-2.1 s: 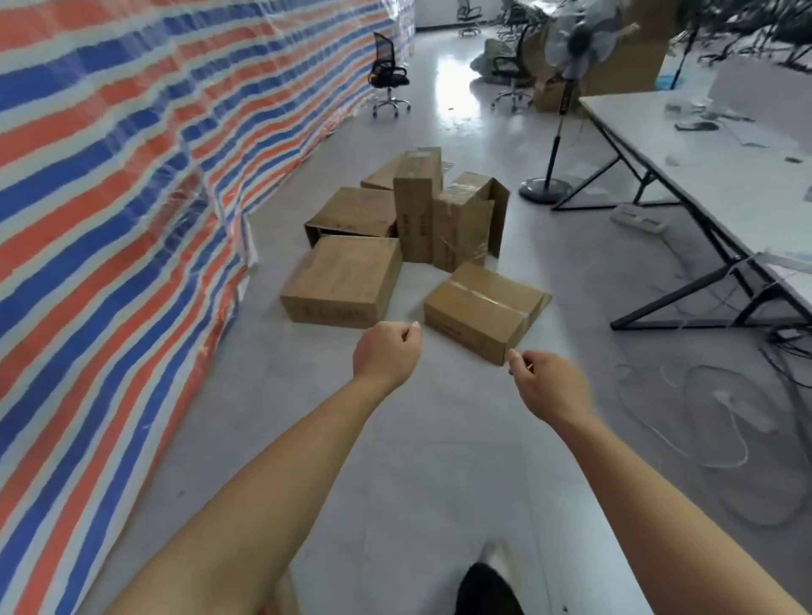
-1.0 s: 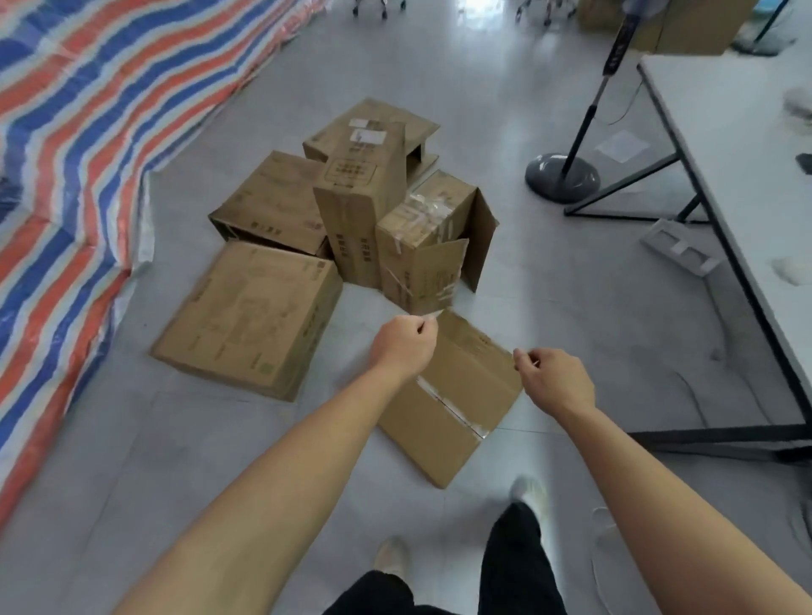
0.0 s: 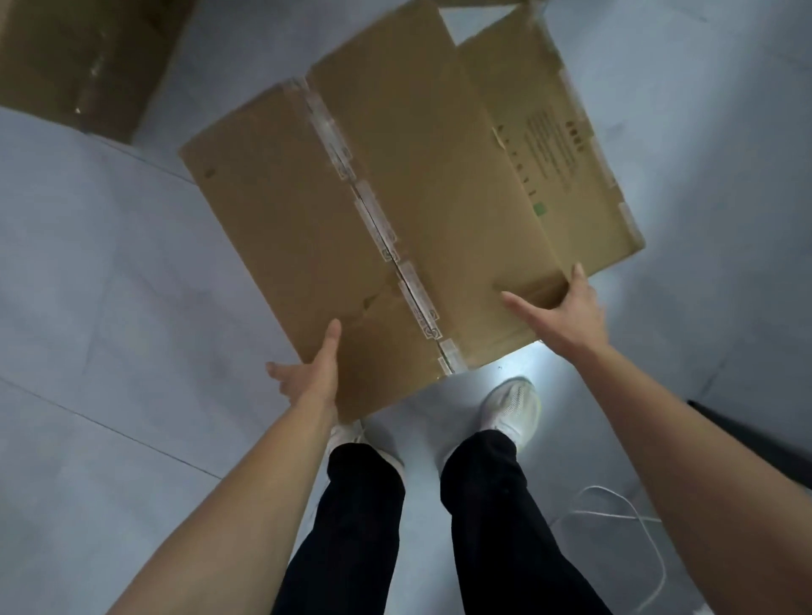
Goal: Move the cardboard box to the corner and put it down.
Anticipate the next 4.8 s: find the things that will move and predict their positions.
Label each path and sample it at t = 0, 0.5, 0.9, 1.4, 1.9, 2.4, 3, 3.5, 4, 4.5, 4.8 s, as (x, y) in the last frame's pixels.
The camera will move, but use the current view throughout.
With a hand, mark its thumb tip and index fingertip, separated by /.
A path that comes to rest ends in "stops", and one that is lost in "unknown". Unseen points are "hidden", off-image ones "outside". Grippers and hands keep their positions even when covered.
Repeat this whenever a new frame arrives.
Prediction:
cardboard box with a single tape seam: (387, 222) (380, 195) (366, 240) hidden hidden hidden hidden hidden outside outside outside
left hand: (336, 320)/(277, 364) (233, 315)/(225, 345) unknown
right hand: (499, 294)/(571, 268) (523, 190)/(580, 193) unknown

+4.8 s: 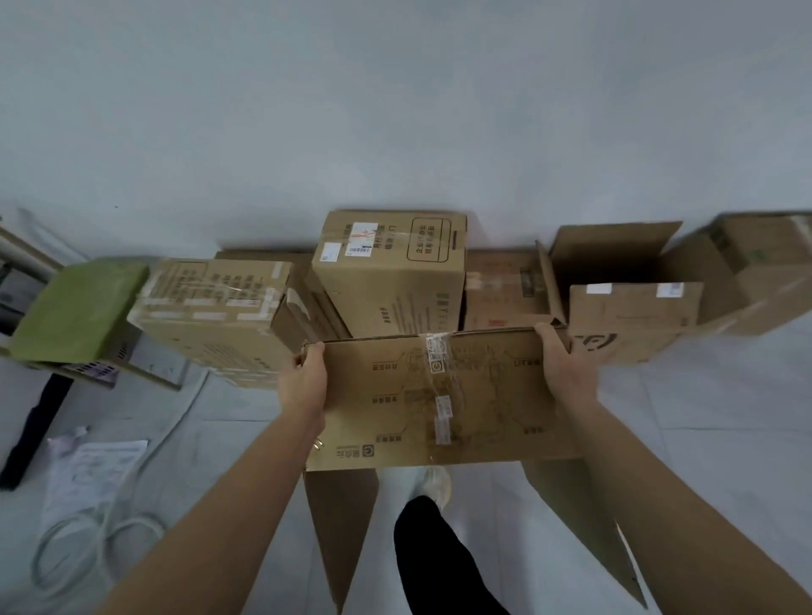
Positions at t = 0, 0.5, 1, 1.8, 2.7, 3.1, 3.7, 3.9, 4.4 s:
cardboard box with a single tape seam: (440, 399) (399, 333) (401, 324) (383, 310) (409, 326) (409, 326) hidden hidden hidden
left hand: (317, 343)/(315, 352) (341, 306)/(326, 307) (335, 362)/(316, 336) (360, 318)/(363, 326) (419, 178)/(402, 199) outside unknown
right hand: (542, 321)/(545, 335) (453, 308)/(477, 308) (458, 391)/(482, 383) (423, 337)/(419, 345) (484, 252)/(478, 253) outside unknown

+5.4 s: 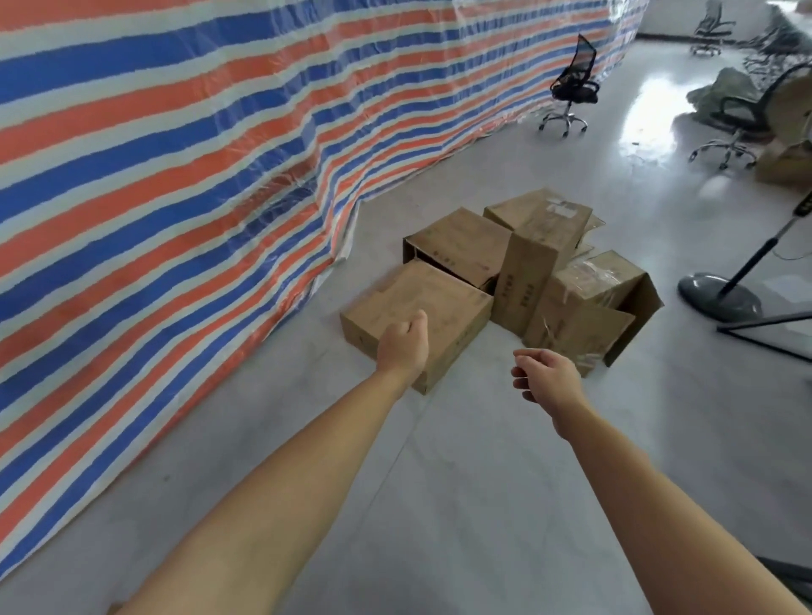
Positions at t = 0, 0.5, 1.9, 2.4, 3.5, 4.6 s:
large open-top cardboard box: (419, 317) (419, 317) (419, 317) (412, 319) (384, 282) outside
left hand: (420, 314)/(432, 344) (454, 219)/(460, 234) (396, 282)/(378, 281) (382, 278)/(365, 281) (404, 269)/(398, 268) outside
right hand: (523, 361)/(514, 358) (507, 235)/(501, 238) (425, 294)/(419, 279) (423, 312)/(420, 302) (417, 250)/(413, 256) (218, 555)/(200, 579)

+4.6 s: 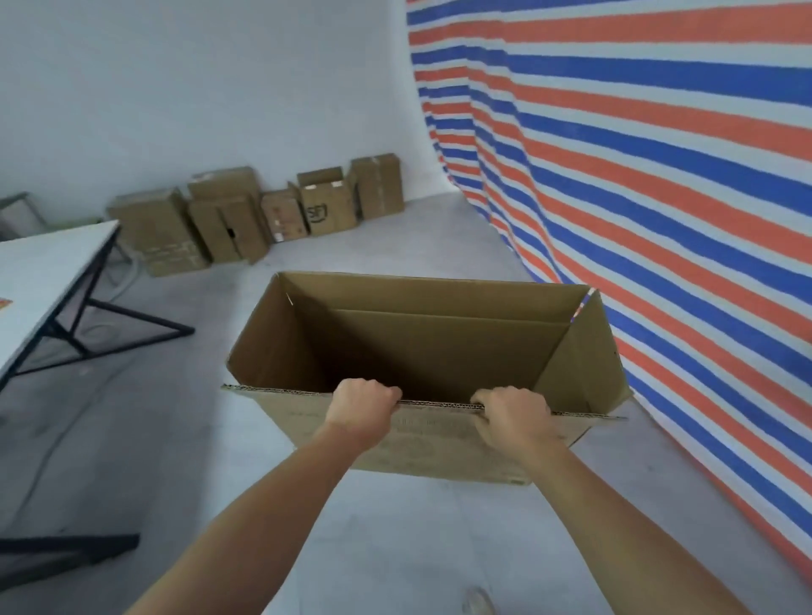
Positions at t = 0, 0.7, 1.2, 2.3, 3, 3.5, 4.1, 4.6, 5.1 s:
large open-top cardboard box: (425, 374) (267, 263) (291, 209) (289, 173) (299, 201) (298, 213) (299, 216) (299, 216) hidden
left hand: (391, 398)/(385, 402) (242, 261)/(239, 267) (262, 198)/(260, 201) (259, 156)/(260, 157) (274, 187)/(277, 187) (264, 196)/(270, 196) (258, 146)/(253, 150) (275, 87)/(269, 95) (295, 91)/(297, 100)
right hand: (474, 409)/(470, 398) (292, 256)/(289, 259) (301, 198)/(297, 199) (285, 151)/(283, 155) (299, 184)/(296, 185) (301, 194)/(299, 195) (279, 146)/(282, 151) (288, 101)/(289, 109) (294, 112)/(292, 124)

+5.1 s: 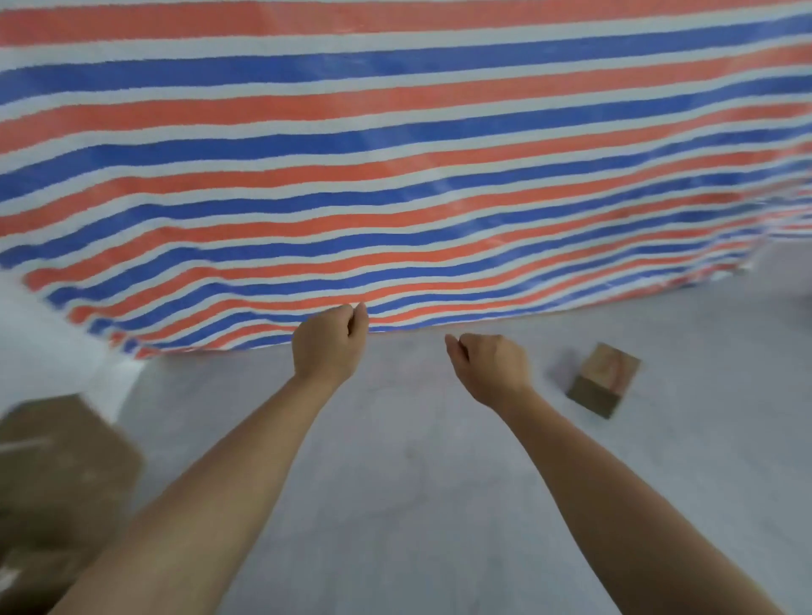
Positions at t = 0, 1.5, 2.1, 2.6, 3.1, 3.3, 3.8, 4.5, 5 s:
left hand: (370, 304)/(355, 331) outside outside outside outside outside outside outside outside
right hand: (454, 337)/(471, 363) outside outside outside outside outside outside outside outside

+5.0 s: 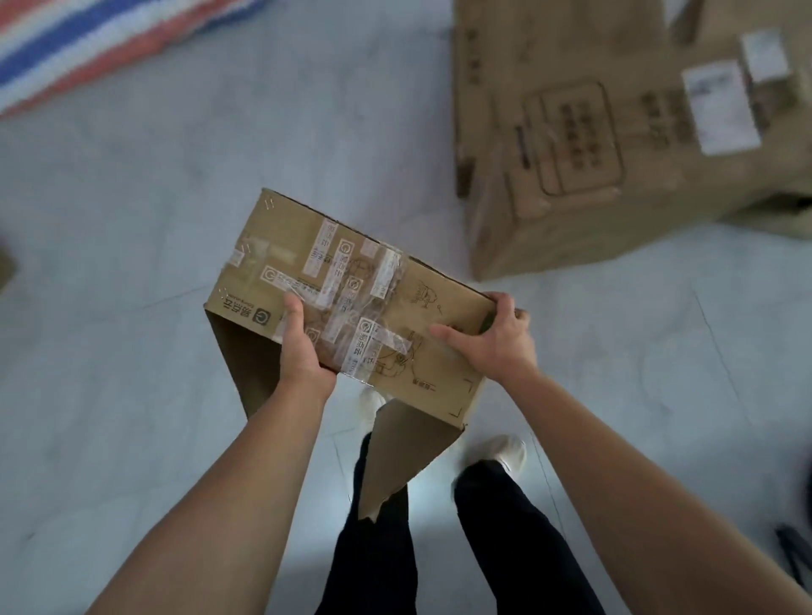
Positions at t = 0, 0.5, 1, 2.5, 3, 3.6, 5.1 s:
cardboard box with crisscrossed white tape: (353, 311) outside outside outside outside outside outside
left hand: (296, 291)/(320, 301) outside outside outside outside outside outside
right hand: (430, 325)/(483, 295) outside outside outside outside outside outside

